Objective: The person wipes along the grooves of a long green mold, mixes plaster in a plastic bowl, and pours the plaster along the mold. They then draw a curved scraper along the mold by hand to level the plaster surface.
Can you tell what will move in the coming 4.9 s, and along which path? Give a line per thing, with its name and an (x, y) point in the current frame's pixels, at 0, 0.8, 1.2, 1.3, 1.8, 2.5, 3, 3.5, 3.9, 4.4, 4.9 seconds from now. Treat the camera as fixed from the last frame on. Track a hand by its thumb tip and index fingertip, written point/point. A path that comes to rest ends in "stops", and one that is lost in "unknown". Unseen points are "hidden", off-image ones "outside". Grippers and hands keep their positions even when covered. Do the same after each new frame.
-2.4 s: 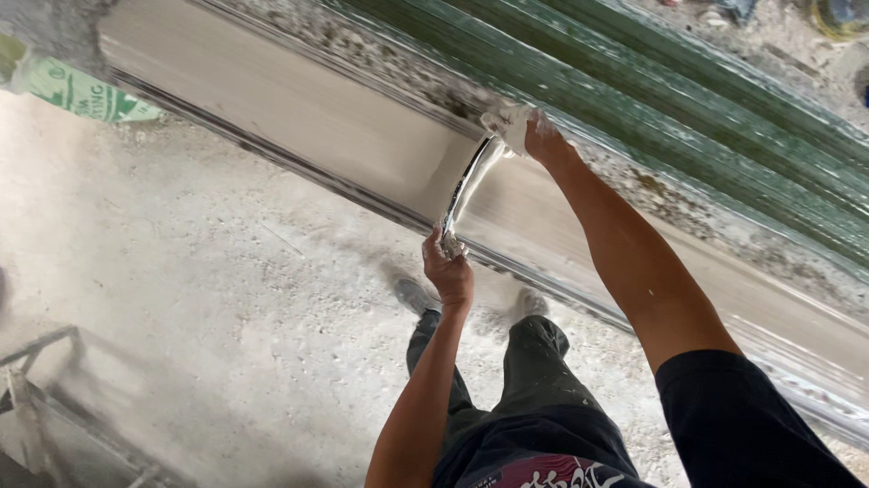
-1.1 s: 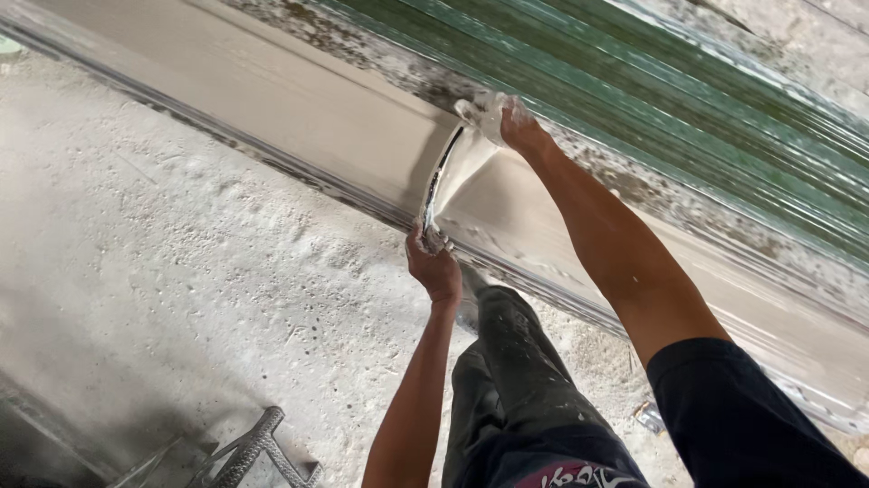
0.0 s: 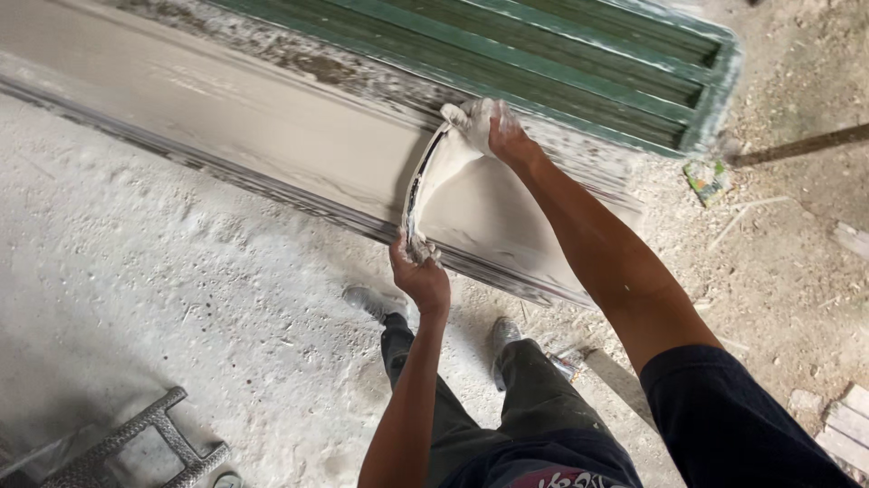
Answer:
curved plaster scraper: (420, 179) (624, 261) (702, 222) (690, 170) outside outside outside outside outside outside (90, 57)
left hand: (428, 250)/(405, 229) (601, 336)/(600, 315) (649, 297)/(644, 291) (639, 270)/(631, 259) (338, 109)/(341, 100) outside outside outside outside (13, 89)/outside (105, 116)/(92, 107)
right hand: (441, 107)/(458, 113) (656, 216)/(627, 209) (697, 263)/(676, 245) (716, 261)/(694, 239) (455, 183)/(442, 170) (102, 71)/(110, 64) outside outside outside outside outside

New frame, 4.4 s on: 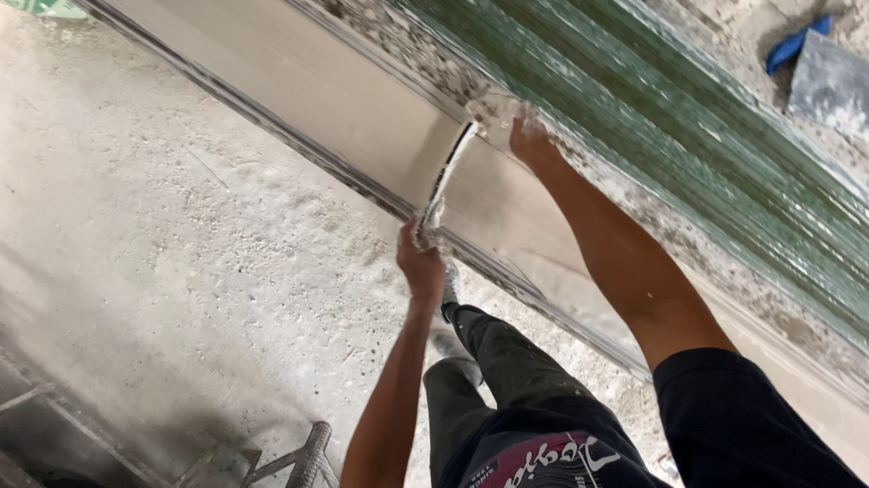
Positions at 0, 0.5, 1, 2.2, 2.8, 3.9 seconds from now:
curved plaster scraper: (449, 168) (557, 242) (675, 323) outside outside (572, 273)
left hand: (433, 230)/(417, 213) (536, 290)/(524, 277) (646, 364)/(635, 348) outside outside (555, 342)/(545, 327)
right hand: (475, 111)/(484, 69) (590, 188)/(586, 154) (730, 283)/(697, 263) outside outside (652, 320)/(651, 325)

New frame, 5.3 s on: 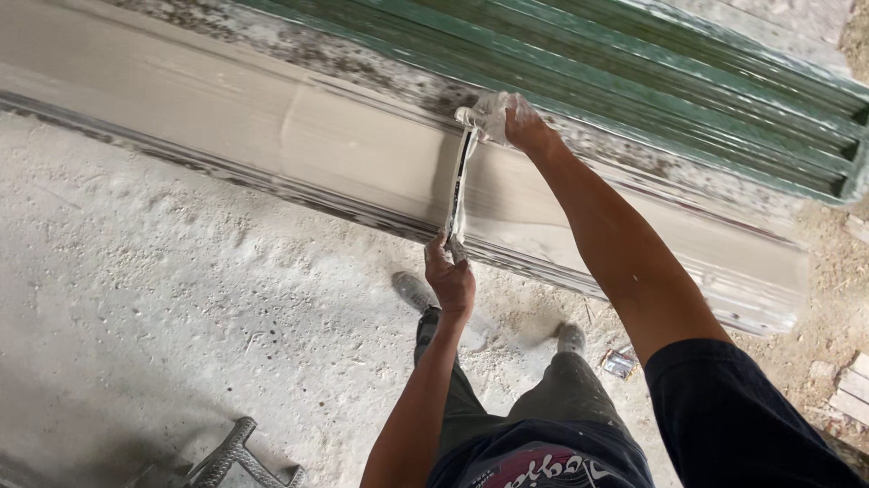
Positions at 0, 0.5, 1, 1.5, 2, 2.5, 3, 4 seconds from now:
curved plaster scraper: (460, 179) (603, 224) (720, 273) outside (811, 159) (374, 124) outside outside
left hand: (458, 253)/(444, 231) (597, 290)/(589, 272) (704, 332)/(702, 321) (830, 351)/(835, 329) (747, 258)/(745, 241) (444, 200)/(447, 182) (55, 76)/(87, 68) outside
right hand: (464, 113)/(485, 72) (621, 161)/(621, 145) (752, 213)/(740, 212) outside (791, 248)/(768, 240) (516, 159)/(489, 153) (144, 98)/(133, 69) outside

